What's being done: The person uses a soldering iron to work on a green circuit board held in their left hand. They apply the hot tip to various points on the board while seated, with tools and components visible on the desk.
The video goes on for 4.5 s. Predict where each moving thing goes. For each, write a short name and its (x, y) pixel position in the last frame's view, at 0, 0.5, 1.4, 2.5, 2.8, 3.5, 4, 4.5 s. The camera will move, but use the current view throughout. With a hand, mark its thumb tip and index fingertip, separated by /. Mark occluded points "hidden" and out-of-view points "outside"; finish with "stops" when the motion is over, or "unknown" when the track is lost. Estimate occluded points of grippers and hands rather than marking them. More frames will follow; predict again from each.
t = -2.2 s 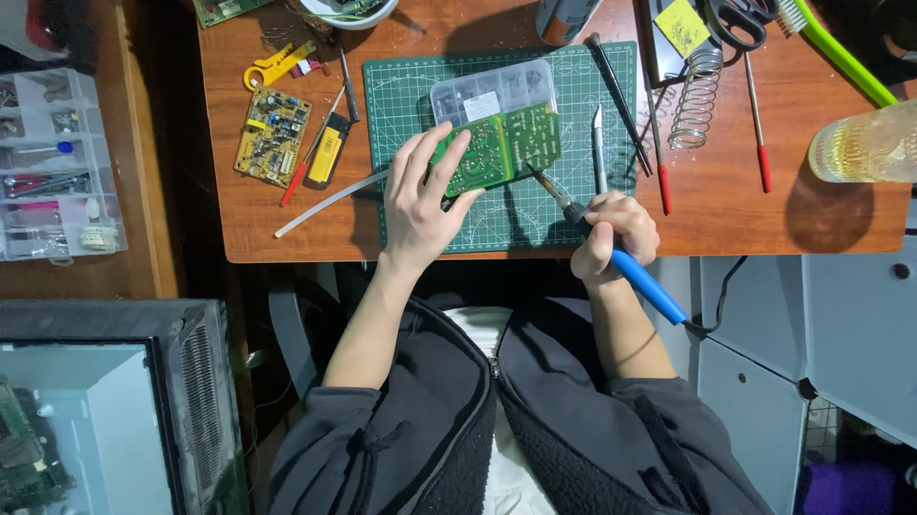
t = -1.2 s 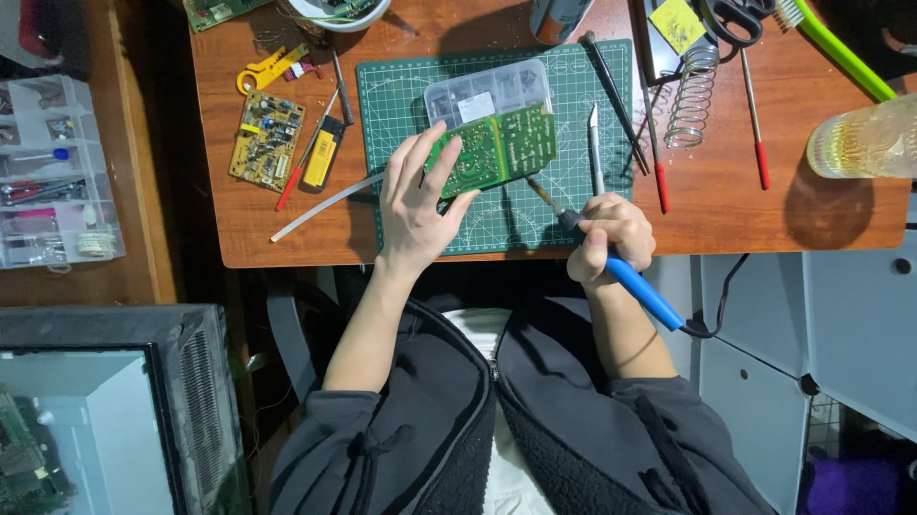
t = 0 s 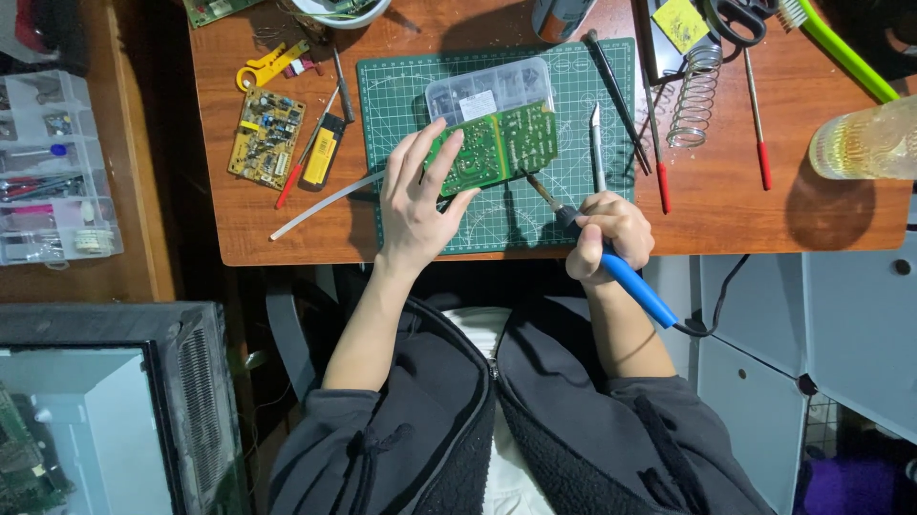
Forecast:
blue-handled soldering iron: (599, 249) (595, 247) (592, 240) (589, 225) (598, 230) (600, 229) stops
right hand: (588, 223)/(576, 225) (582, 219)/(572, 223) (581, 213)/(572, 215) (585, 205)/(580, 209) (601, 205)/(589, 207) (602, 201)/(590, 208) (606, 200)/(590, 212) (608, 199)/(596, 215)

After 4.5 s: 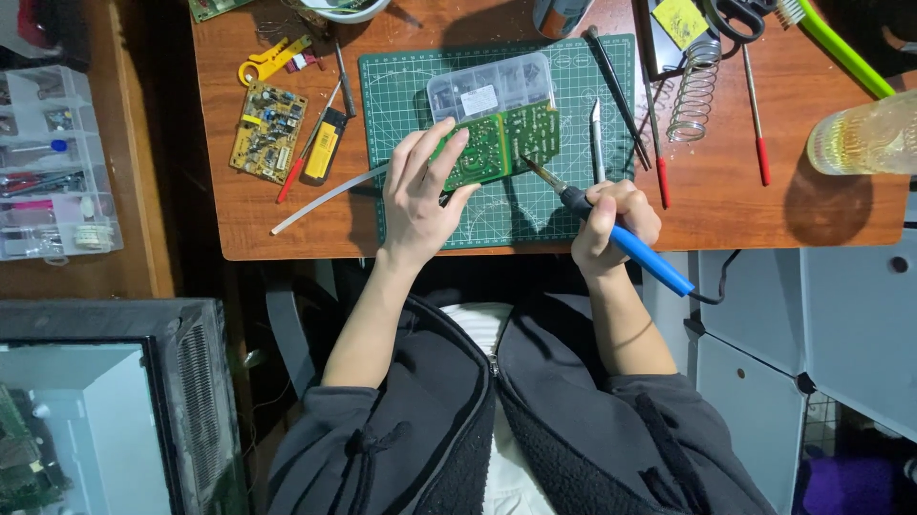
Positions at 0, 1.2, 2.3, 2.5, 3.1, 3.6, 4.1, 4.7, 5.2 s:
blue-handled soldering iron: (605, 225) (605, 222) (585, 225) (588, 231) (584, 230) (584, 228) (583, 229) (585, 236) (586, 238)
left hand: (477, 176)/(467, 133) (477, 176)/(470, 136) (481, 177)/(483, 151) (480, 177)/(483, 151) (482, 176)/(483, 148) (482, 178)/(479, 145) (482, 178)/(477, 145) (482, 175)/(473, 141) (484, 178)/(471, 141)
right hand: (607, 193)/(595, 209) (607, 189)/(593, 205) (581, 204)/(570, 207) (583, 208)/(571, 211) (576, 209)/(566, 207) (579, 207)/(568, 204) (579, 207)/(569, 207) (584, 213)/(572, 215) (584, 214)/(572, 217)

